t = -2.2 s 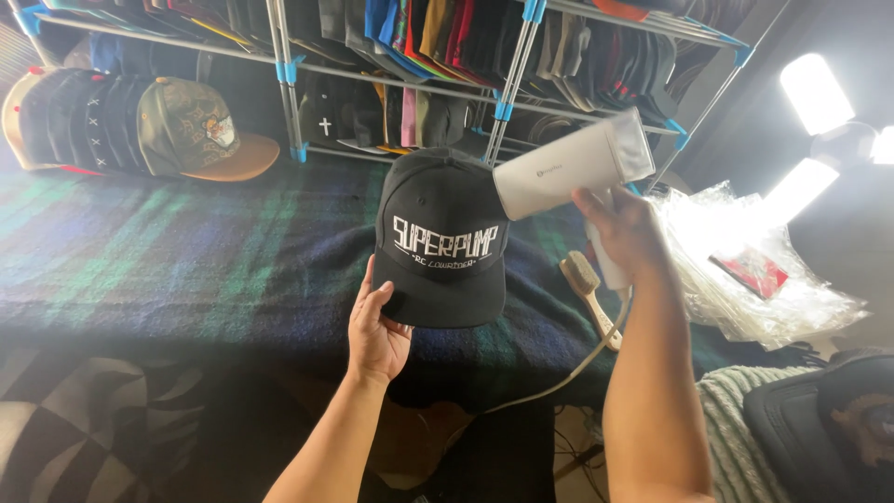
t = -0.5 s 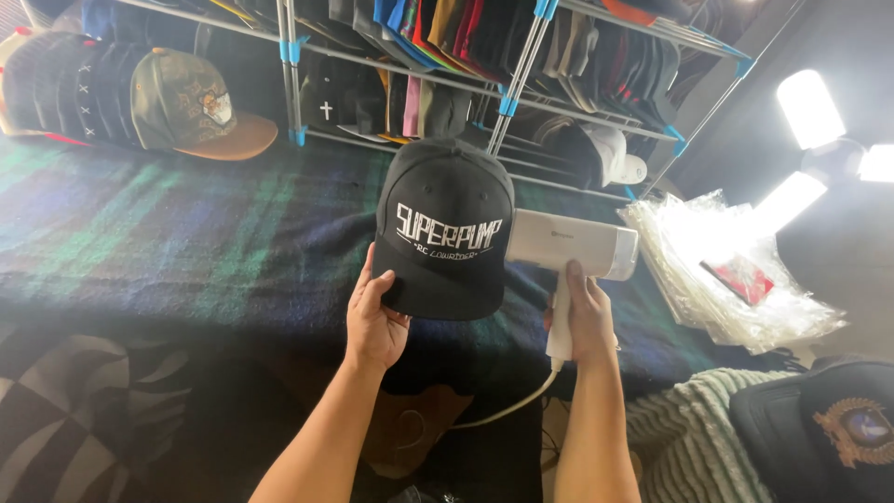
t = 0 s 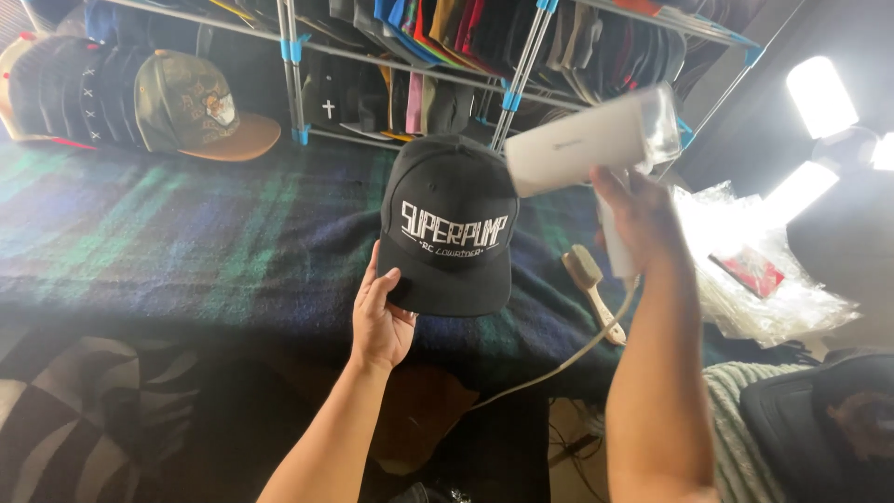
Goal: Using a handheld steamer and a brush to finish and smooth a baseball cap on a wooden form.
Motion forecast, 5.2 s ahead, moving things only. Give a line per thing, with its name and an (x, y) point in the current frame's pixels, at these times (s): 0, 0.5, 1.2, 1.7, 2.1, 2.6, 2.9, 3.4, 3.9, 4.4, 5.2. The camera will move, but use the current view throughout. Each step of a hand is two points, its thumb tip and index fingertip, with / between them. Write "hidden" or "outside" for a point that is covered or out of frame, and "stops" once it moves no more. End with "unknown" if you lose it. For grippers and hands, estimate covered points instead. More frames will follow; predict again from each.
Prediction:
black baseball cap with white SUPERPUMP lettering: (450, 226) (448, 226) (445, 226) (447, 227) (445, 225) (445, 226) (447, 225) (443, 222) (461, 208) (445, 232) (440, 219)
white handheld steamer: (592, 144) (563, 136) (563, 200) (528, 110) (556, 244) (561, 241) (562, 273) (520, 285) (362, 257) (458, 208) (491, 245)
left hand: (398, 270)/(378, 232) (396, 272)/(378, 232) (396, 270)/(377, 232) (395, 271)/(378, 240) (396, 271)/(377, 233) (395, 270)/(377, 234) (396, 270)/(378, 236) (390, 267)/(377, 237) (369, 263)/(383, 241) (360, 267)/(383, 241) (370, 258)/(410, 247)
right hand: (581, 166)/(602, 185) (566, 135)/(580, 176) (552, 247)/(583, 230) (524, 147)/(541, 134) (543, 281)/(579, 279) (549, 285)/(569, 273) (553, 296)/(567, 279) (554, 300)/(558, 280) (422, 262)/(421, 245) (460, 271)/(489, 232) (500, 297)/(512, 259)

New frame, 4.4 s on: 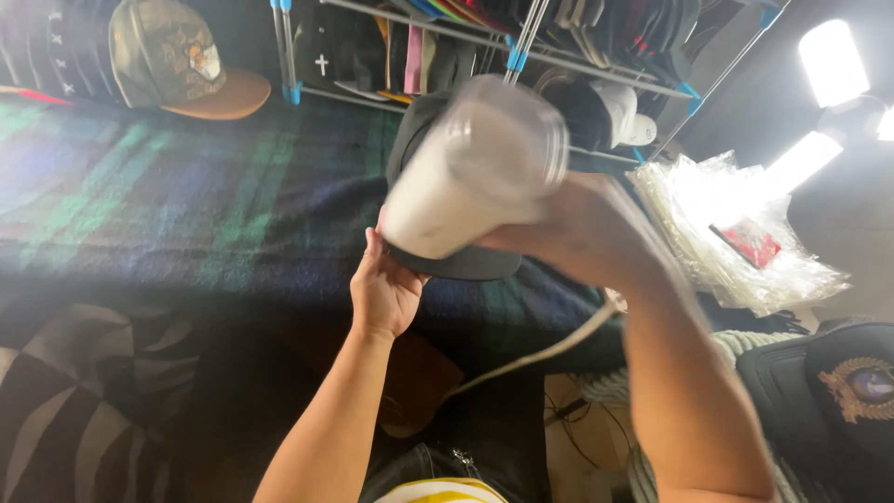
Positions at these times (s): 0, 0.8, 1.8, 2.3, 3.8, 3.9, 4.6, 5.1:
black baseball cap with white SUPERPUMP lettering: (450, 196) (446, 181) (457, 236) (460, 184) (448, 177) (459, 183) (482, 171) (438, 231)
white handheld steamer: (472, 168) (501, 208) (449, 142) (575, 201) (531, 188) (571, 198) (431, 185) (456, 150)
left hand: (362, 231)/(386, 204) (373, 222)/(415, 210) (350, 229)/(408, 204) (375, 221)/(415, 213) (378, 221)/(415, 212) (378, 221)/(416, 214) (363, 223)/(412, 214) (369, 221)/(409, 217)
right hand: (474, 233)/(502, 194) (510, 261)/(521, 224) (438, 194)/(483, 195) (579, 244)/(603, 250) (543, 257)/(549, 224) (585, 262)/(583, 229) (427, 244)/(459, 210) (417, 200)/(475, 218)

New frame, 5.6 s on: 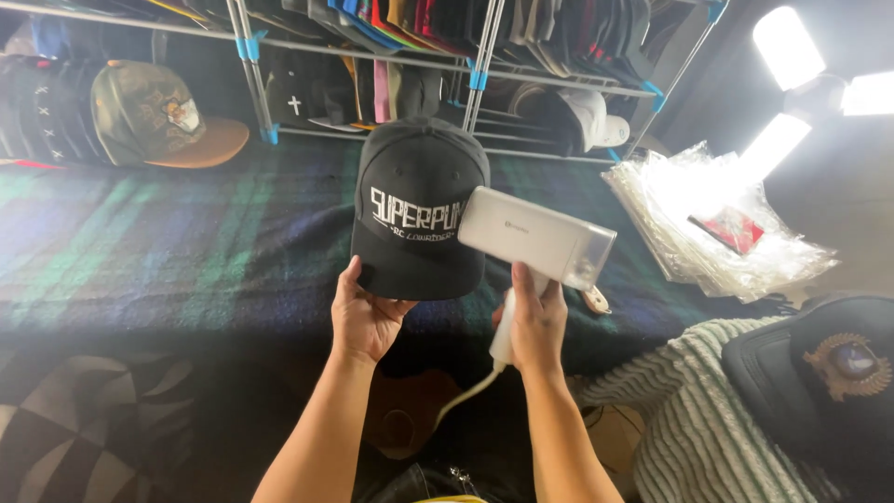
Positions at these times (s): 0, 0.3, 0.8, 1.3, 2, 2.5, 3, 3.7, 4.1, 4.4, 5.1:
white handheld steamer: (536, 239) (554, 198) (566, 140) (506, 72) (559, 197) (406, 259) (322, 197) (270, 154) (264, 185) (242, 183) (227, 181)
wooden brush: (594, 296) (594, 296) (594, 296) (594, 296) (594, 296) (594, 296) (594, 296) (575, 248) (576, 248) (565, 205) (338, 131)
left hand: (351, 254)/(379, 249) (352, 255)/(380, 251) (352, 256)/(382, 249) (358, 257)/(379, 247) (342, 260)/(385, 253) (451, 341)/(466, 326) (364, 232)/(360, 261) (258, 177)/(252, 174) (263, 212)/(245, 200) (300, 202)/(275, 174) (326, 176)/(313, 140)
right hand: (520, 255)/(516, 282) (544, 214)/(541, 239) (562, 158)/(570, 176) (507, 82)/(531, 102) (569, 217)/(569, 224) (418, 320)/(428, 290) (466, 244)/(487, 212) (573, 266)/(589, 245) (582, 273)/(594, 241) (550, 255)/(581, 231) (489, 245)/(509, 237)

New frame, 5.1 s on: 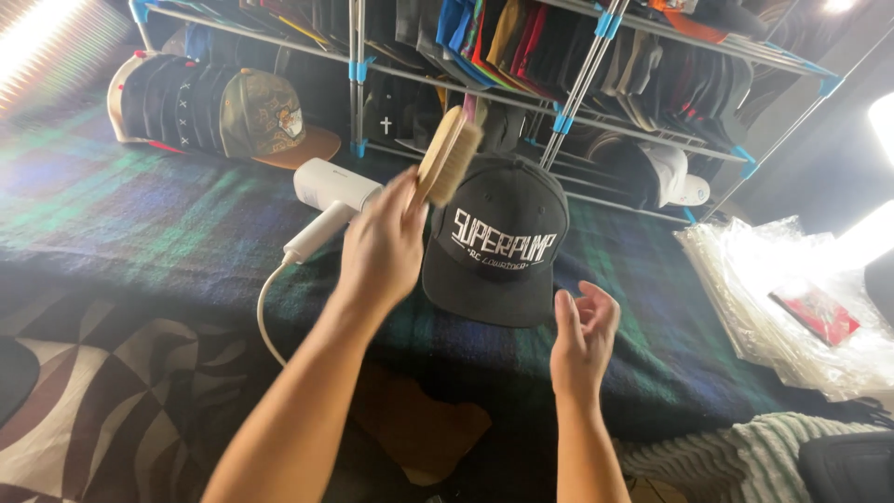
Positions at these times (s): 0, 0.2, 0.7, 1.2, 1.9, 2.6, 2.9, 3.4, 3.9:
wooden brush: (444, 168) (501, 124) (485, 145) (420, 148) (413, 194) (475, 178) (374, 226) (464, 239) (522, 178)
left hand: (420, 205)/(415, 170) (477, 159)/(483, 137) (449, 173)/(461, 150) (414, 169)/(410, 166) (408, 227)/(398, 202) (445, 217)/(449, 182) (374, 268)/(351, 245) (497, 294)/(472, 281) (483, 332)/(448, 285)
right hand: (560, 294)/(580, 289) (544, 292)/(549, 287) (551, 293)/(550, 288) (551, 294)/(552, 288) (552, 294)/(551, 287) (551, 293)/(550, 286) (572, 295)/(570, 296) (492, 322)/(494, 276) (587, 203)/(582, 183)

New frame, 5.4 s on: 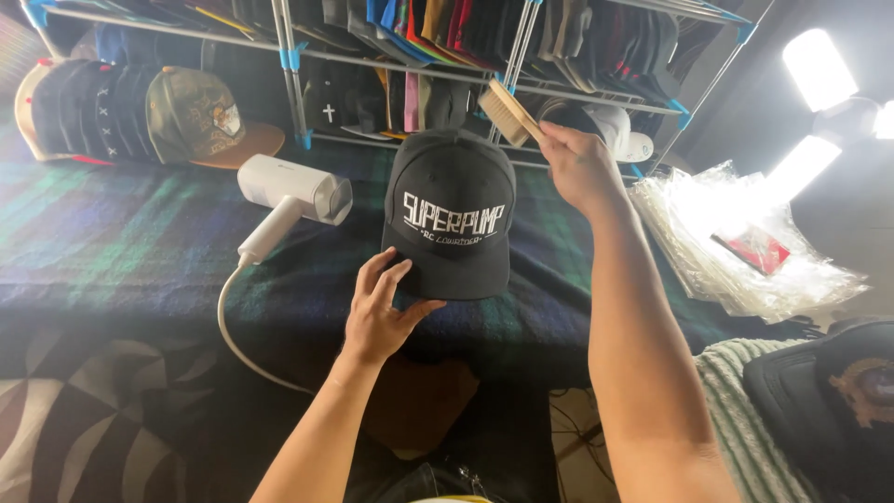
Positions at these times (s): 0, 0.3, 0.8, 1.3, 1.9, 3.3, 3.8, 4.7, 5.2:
wooden brush: (515, 117) (539, 180) (536, 222) (436, 173) (394, 269) (446, 259) (432, 191) (536, 205) (542, 144)
left hand: (441, 301)/(407, 263) (438, 300)/(405, 263) (440, 301)/(406, 262) (438, 299)/(400, 263) (315, 272)/(380, 264) (384, 280)/(389, 259) stops
right hand: (542, 138)/(541, 126) (557, 205)/(554, 191) (547, 259)/(551, 239) (482, 219)/(475, 195) (439, 285)/(428, 267) (494, 271)/(486, 257) (479, 222)/(478, 216) (555, 223)/(556, 217) (566, 179)/(564, 170)

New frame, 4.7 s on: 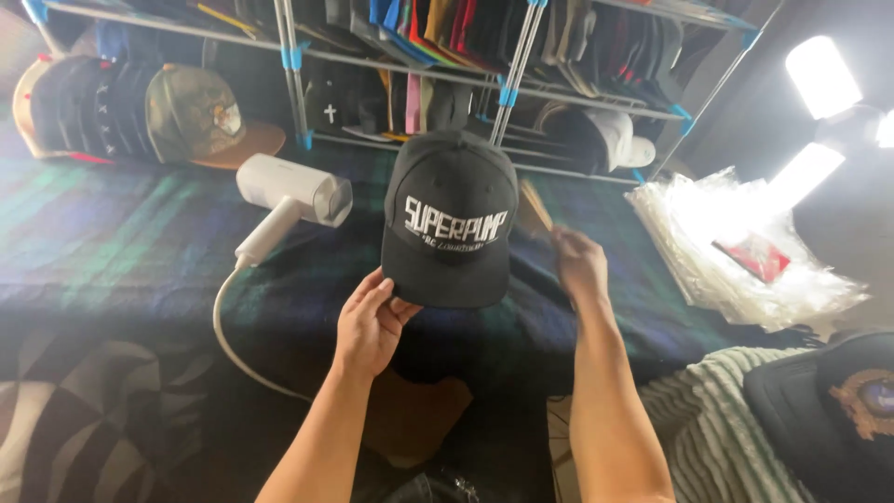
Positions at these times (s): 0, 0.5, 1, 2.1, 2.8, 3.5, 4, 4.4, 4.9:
black baseball cap with white SUPERPUMP lettering: (451, 219) (451, 219) (447, 218) (457, 189) (370, 141) (365, 128) (370, 131) (403, 146) (473, 214)
wooden brush: (538, 212) (545, 152) (555, 208) (602, 193) (600, 252) (604, 273) stops
left hand: (385, 286)/(391, 269) (385, 284)/(392, 265) (382, 283)/(390, 263) (415, 270)/(407, 243) (346, 232)/(351, 226) (359, 210)/(361, 208) (346, 207)/(346, 206) (323, 234)/(323, 227) (414, 285)/(408, 270)
right hand: (556, 230)/(557, 224) (568, 187)/(566, 177) (566, 234)/(555, 238) (579, 235)/(578, 227) (576, 260)/(592, 245) (449, 280)/(498, 218) (457, 278)/(507, 228) (522, 250)/(536, 233) (517, 270)/(581, 205)

